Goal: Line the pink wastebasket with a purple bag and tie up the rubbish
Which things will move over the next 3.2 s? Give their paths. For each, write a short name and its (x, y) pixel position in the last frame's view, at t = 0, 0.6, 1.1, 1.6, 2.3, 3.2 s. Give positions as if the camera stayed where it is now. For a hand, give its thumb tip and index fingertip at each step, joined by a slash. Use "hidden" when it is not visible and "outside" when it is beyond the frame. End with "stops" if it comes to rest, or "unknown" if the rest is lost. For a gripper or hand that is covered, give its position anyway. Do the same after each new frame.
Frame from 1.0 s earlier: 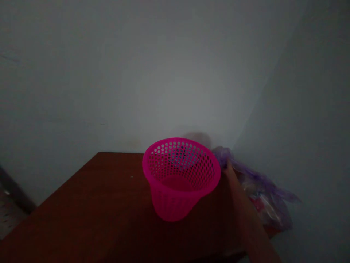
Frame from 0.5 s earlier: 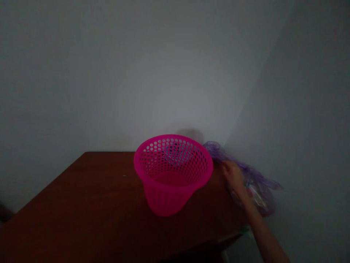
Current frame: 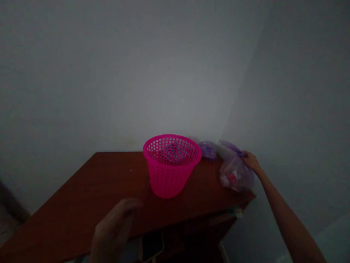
purple plastic bag of rubbish: (237, 172) (194, 132) (171, 159) (175, 156) (173, 153) (179, 152)
left hand: (134, 209)/(139, 209) (159, 147)/(160, 154) (164, 149)/(160, 155) unknown
right hand: (240, 156)/(239, 157) (206, 103)/(205, 104) (172, 151)/(173, 152) (182, 147)/(180, 147) (188, 147)/(185, 147) (200, 126)/(200, 124)

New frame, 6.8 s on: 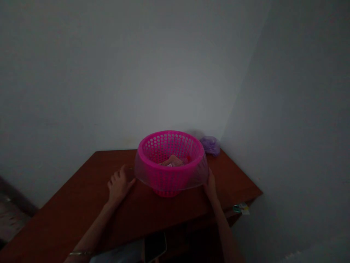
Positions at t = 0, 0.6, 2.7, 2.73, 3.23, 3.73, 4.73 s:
purple plastic bag of rubbish: (171, 162) (171, 162) (172, 142) (172, 143) (173, 138) (174, 138) (191, 98)
left hand: (135, 176)/(125, 168) (129, 167)/(125, 169) (136, 117)/(130, 118) (134, 117)/(128, 118) (107, 94)/(114, 93) (144, 116)/(152, 115) outside
right hand: (202, 178)/(205, 168) (206, 173)/(212, 173) (222, 124)/(218, 127) (223, 124)/(219, 127) (238, 130)/(236, 121) (210, 125)/(202, 122) (318, 18)/(277, 47)

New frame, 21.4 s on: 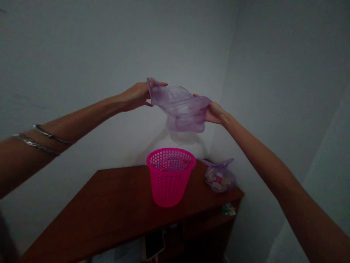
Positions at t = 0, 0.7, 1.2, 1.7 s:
empty purple plastic bag: (182, 108) (175, 136) (171, 152) (169, 157)
left hand: (156, 80)/(163, 88) (155, 111)/(159, 115) (156, 139)/(157, 142) (149, 143)/(149, 148)

